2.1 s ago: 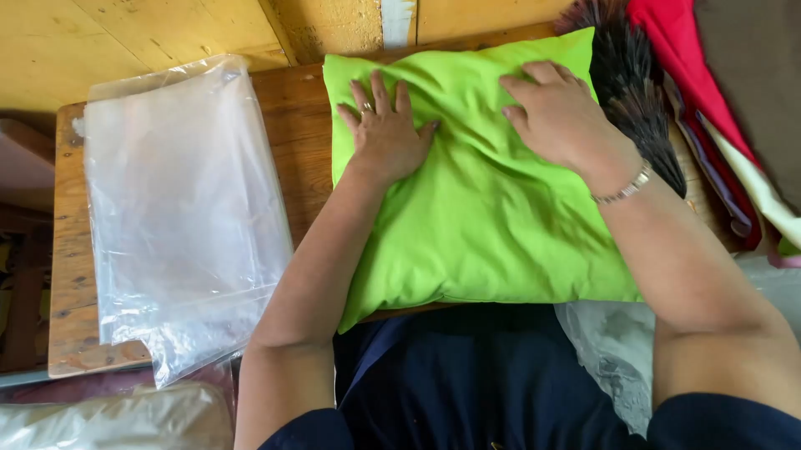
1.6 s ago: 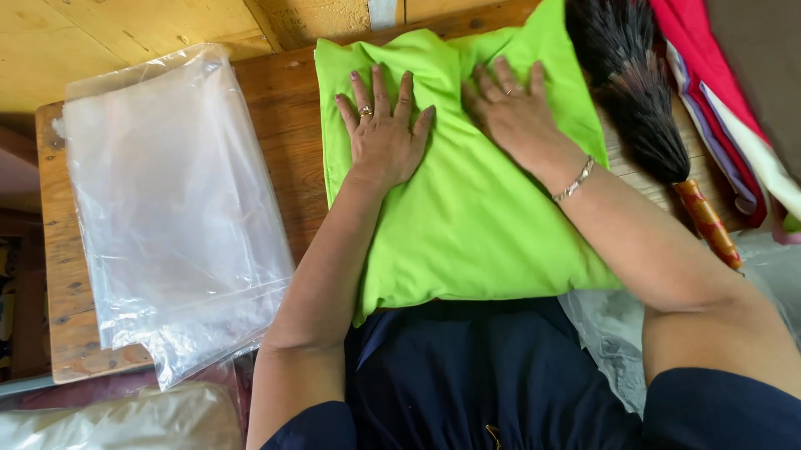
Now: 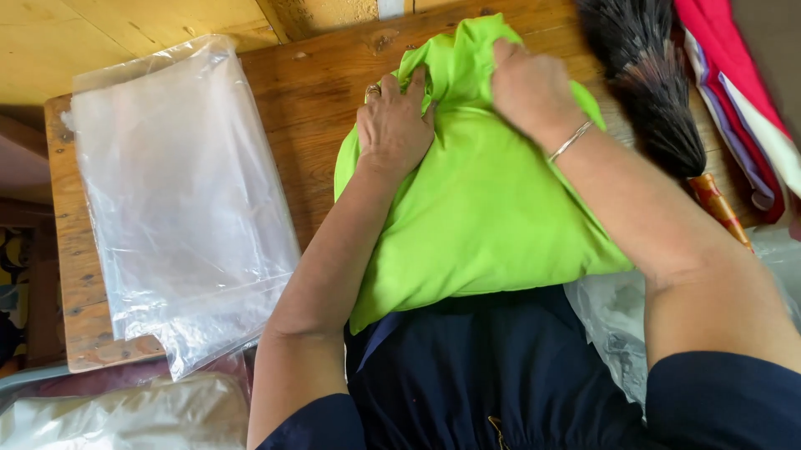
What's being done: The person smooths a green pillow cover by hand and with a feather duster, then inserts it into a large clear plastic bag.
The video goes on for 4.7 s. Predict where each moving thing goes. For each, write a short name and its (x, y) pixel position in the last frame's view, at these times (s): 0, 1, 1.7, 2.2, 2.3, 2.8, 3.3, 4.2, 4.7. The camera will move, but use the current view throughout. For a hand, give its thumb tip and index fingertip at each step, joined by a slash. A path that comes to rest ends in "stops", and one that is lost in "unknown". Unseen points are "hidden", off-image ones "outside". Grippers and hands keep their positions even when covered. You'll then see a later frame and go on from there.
lime green pillow: (476, 175) hidden (479, 110) (480, 149) (477, 144) (479, 139) (466, 141) (469, 151) (470, 141)

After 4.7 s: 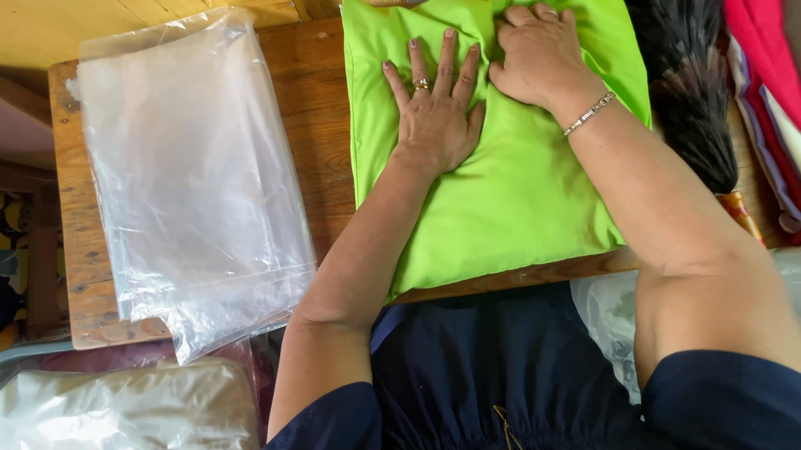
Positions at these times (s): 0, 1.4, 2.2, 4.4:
lime green pillow: (494, 140) (510, 135) (507, 144) (547, 166)
feather duster with orange handle: (701, 131) (701, 131) (633, 95) hidden
left hand: (486, 106)/(474, 48) (518, 184)/(507, 125) (534, 160)/(503, 82) (530, 212)/(490, 162)
right hand: (489, 70)/(501, 34) (542, 215)/(551, 166) (679, 164)/(671, 125) unknown

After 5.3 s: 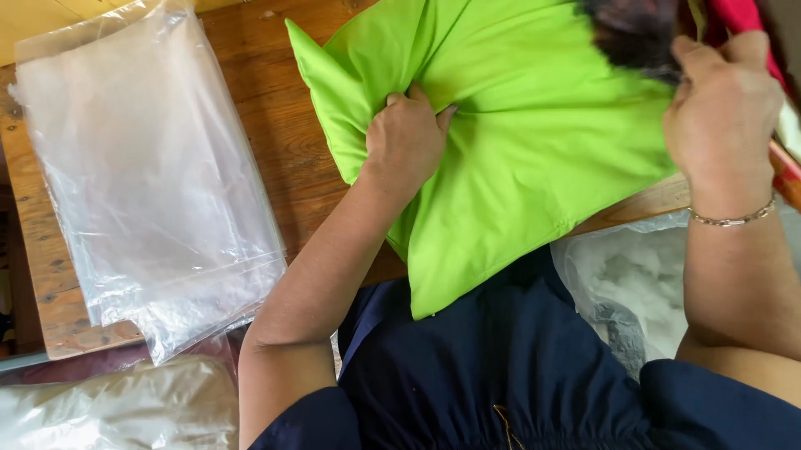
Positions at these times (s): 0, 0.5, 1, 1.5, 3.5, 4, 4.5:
lime green pillow: (501, 131) (478, 135) (457, 130) (450, 121) (455, 131) stops
feather duster with orange handle: (651, 44) (611, 66) (533, 21) (654, 36) hidden (630, 55) (481, 106)
left hand: (455, 112)/(411, 105) (396, 77)/(377, 59) (409, 111)/(353, 73) (454, 113)/(403, 50) (448, 129)/(433, 138) (448, 116)/(407, 62) (401, 125)/(379, 83)
right hand: (685, 87)/(671, 51) (620, 124)/(645, 105) (543, 48)/(536, 29) (680, 66)/(673, 29) unknown

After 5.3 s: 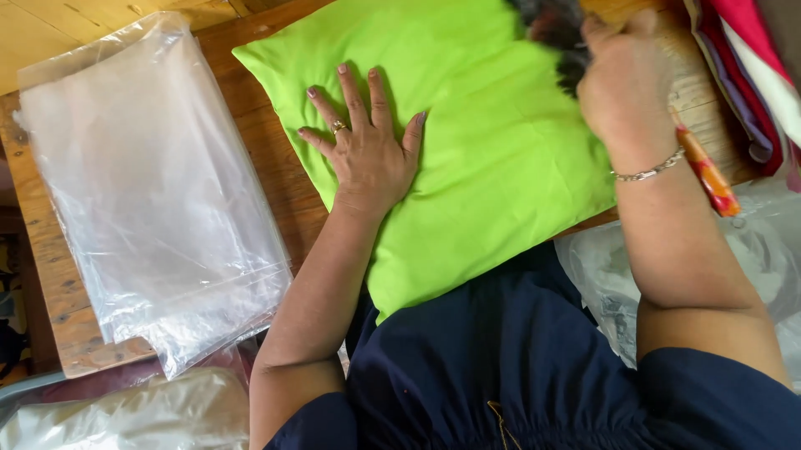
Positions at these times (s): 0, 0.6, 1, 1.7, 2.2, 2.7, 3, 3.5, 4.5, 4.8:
lime green pillow: (438, 138) (447, 136) (449, 134) (466, 158) (446, 122) (443, 118) (441, 113) (443, 113) (455, 116) (443, 111)
feather duster with orange handle: (569, 50) (656, 99) (559, 115) (539, 33) (475, 95) (456, 128) (611, 36) (588, 65) (640, 14) (676, 55)
left hand: (420, 116)/(370, 70) (420, 109)/(359, 69) (414, 110)/(354, 76) (410, 148)/(400, 162) (450, 149)/(413, 120) (441, 151)/(408, 134) (447, 147)/(410, 91) (450, 148)/(409, 92) (447, 155)/(417, 105) (480, 149)/(445, 89)
right hand: (594, 75)/(583, 25) (669, 142)/(663, 101) (615, 159)/(598, 127) (620, 75)/(609, 46) (536, 108)/(510, 83) (522, 130)/(487, 103) (639, 52)/(627, 15) (626, 101)/(611, 65) (653, 42)/(666, 10) (488, 126)/(473, 64)

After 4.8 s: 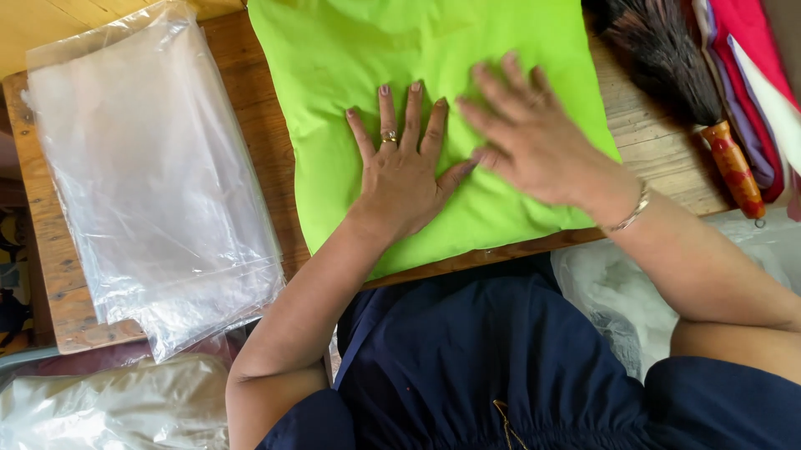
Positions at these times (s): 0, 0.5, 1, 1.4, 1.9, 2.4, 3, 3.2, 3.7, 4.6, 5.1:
lime green pillow: (438, 119) (436, 151) (429, 162) (433, 155) (431, 146) (429, 146) (424, 147) (429, 140) (420, 140) (424, 135) (432, 141)
left hand: (472, 159)/(442, 96) (430, 188)/(411, 176) (463, 86)/(458, 37) (459, 95)/(454, 55) (475, 105)/(483, 41) (473, 95)/(456, 60) (452, 68)/(430, 14) (442, 62)/(412, 5) (369, 102)/(355, 51) (399, 120)/(355, 90) (428, 118)/(388, 65)
right hand: (480, 138)/(471, 72) (537, 137)/(550, 138) (502, 99)/(491, 82) (483, 96)/(481, 75) (511, 64)/(522, 31) (520, 48)/(525, 31) (466, 122)/(458, 71) (471, 85)/(479, 39) (415, 117)/(402, 81) (446, 206)/(436, 123) (469, 193)/(473, 123)

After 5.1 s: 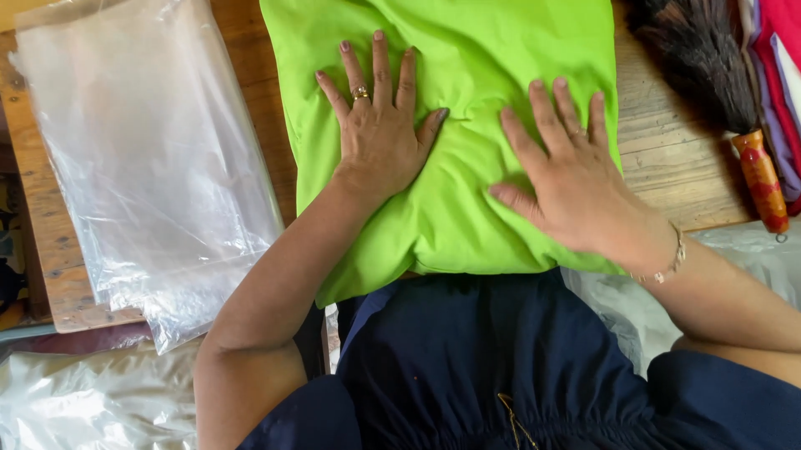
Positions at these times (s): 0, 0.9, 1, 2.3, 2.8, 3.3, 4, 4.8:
lime green pillow: (451, 131) (466, 124) (466, 110) (466, 100) (471, 95) (484, 98) (461, 115) (482, 124)
left hand: (447, 106)/(406, 44) (468, 156)/(447, 122) (476, 182)/(456, 159) (452, 217)/(465, 171) (449, 212)/(431, 189) (423, 191)/(408, 183) (405, 146)/(390, 153) (408, 133)/(401, 106)
right hand: (488, 191)/(496, 115) (519, 182)/(512, 156) (478, 193)/(473, 169) (536, 216)/(543, 208) (508, 213)/(500, 195) (550, 173)/(564, 181) (519, 156)/(530, 121) (502, 102)/(510, 84)

